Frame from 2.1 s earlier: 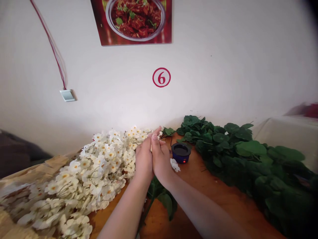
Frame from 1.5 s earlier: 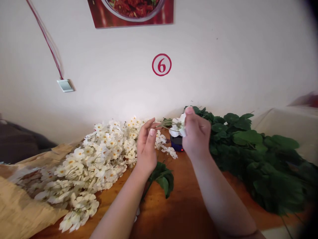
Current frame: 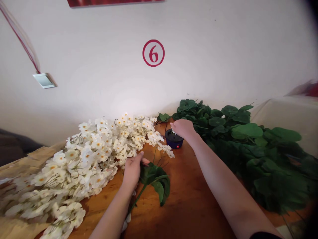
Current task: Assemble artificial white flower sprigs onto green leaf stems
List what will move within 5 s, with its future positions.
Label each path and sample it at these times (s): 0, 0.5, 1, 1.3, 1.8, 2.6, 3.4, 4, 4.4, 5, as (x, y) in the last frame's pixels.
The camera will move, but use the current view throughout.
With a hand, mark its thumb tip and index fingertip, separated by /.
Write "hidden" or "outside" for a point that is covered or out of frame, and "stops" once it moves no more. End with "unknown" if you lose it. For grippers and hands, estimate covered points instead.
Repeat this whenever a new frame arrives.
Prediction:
white flower sprig: (173, 130) (177, 115) (181, 112) (174, 130) (172, 120) (168, 154) stops
green leaf stem: (153, 178) (155, 183) (157, 185) (154, 177) (155, 178) (156, 179) stops
left hand: (143, 152)/(149, 162) (159, 169)/(155, 166) (153, 170)/(153, 173) (149, 163)/(149, 166) (151, 162)/(149, 167) (153, 166)/(151, 172) (155, 167)/(152, 173) stops
right hand: (172, 124)/(176, 129) (180, 107)/(183, 119) (187, 103)/(187, 119) (172, 122)/(178, 130) (175, 109)/(184, 125) (167, 145)/(169, 151) (168, 146)/(170, 152) (168, 147)/(169, 152) (168, 146)/(171, 154) (166, 146)/(171, 157)

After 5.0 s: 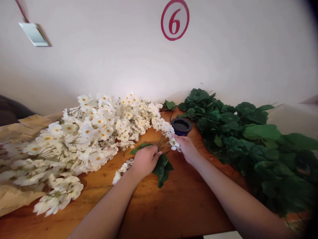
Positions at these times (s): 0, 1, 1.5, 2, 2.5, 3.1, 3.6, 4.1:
green leaf stem: (161, 165) (161, 167) (162, 168) (163, 169) (162, 169) (161, 172) stops
left hand: (159, 152)/(156, 158) (161, 154)/(156, 158) (161, 154)/(158, 159) (163, 155)/(160, 160) (165, 154)/(159, 162) (165, 156)/(160, 164) stops
right hand: (173, 134)/(176, 145) (169, 146)/(167, 144) (168, 149)/(169, 148) (170, 149)/(172, 150) (169, 149)/(171, 152) (169, 151)/(171, 155) stops

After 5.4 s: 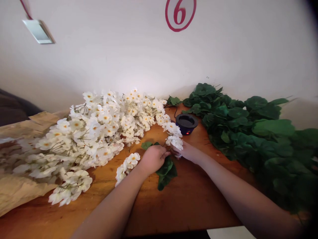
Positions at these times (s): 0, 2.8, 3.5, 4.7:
white flower sprig: (174, 143) (181, 137) (182, 133) (185, 134)
green leaf stem: (165, 169) (161, 160) (167, 161) (170, 163)
right hand: (168, 148)/(175, 151) (170, 144)/(170, 149) (171, 141)/(169, 146) (173, 141)/(170, 144)

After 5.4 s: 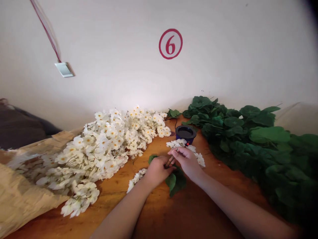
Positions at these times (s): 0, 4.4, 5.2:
white flower sprig: (185, 147) (164, 152) (192, 157)
green leaf stem: (173, 178) (153, 185) (172, 186)
white flower sprig: hidden (158, 124) (209, 110)
left hand: (174, 169)/(169, 170) (172, 171)/(170, 170) (168, 156)/(166, 153)
right hand: (173, 151)/(170, 154) (159, 115)/(159, 116) (228, 92)/(222, 85)

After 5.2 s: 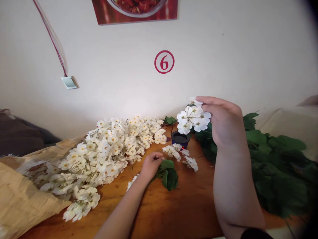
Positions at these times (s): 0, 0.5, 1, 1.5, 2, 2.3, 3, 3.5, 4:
white flower sprig: (193, 118) (168, 121) (162, 128) (156, 125) (156, 119) (158, 123) (157, 129) stops
left hand: (164, 159)/(163, 157) (166, 120)/(166, 126) (151, 125)/(153, 129) (141, 120)/(146, 125) (156, 125)/(151, 116) (161, 124)/(148, 108) (143, 124)/(155, 112) (146, 126)/(159, 116) (147, 125)/(155, 117)
right hand: (204, 105)/(200, 100) (170, 120)/(162, 111) (177, 113)/(168, 107) (173, 115)/(160, 113) (167, 118)/(160, 113) (165, 120)/(164, 120) (154, 125)/(154, 110) (157, 120)/(160, 122) (160, 126)/(164, 127)

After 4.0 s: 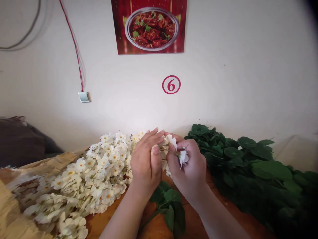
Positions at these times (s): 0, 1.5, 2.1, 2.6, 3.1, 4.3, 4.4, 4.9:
white flower sprig: (169, 153) (168, 152) (168, 152) (170, 151) (167, 152) (158, 153) (159, 153) (164, 151)
left hand: (156, 149)/(165, 140) (173, 148)/(172, 143) (175, 152)/(166, 131) (181, 154)/(170, 130) (173, 152)/(176, 141) (169, 146)/(173, 149) (169, 146)/(174, 148) (164, 146)/(172, 144)
right hand: (169, 150)/(174, 151) (177, 140)/(167, 137) (177, 144)/(171, 144) (179, 147)/(173, 147) (171, 149)/(166, 156) (162, 144)/(154, 148) (163, 143)/(155, 146) (171, 142)/(163, 141)

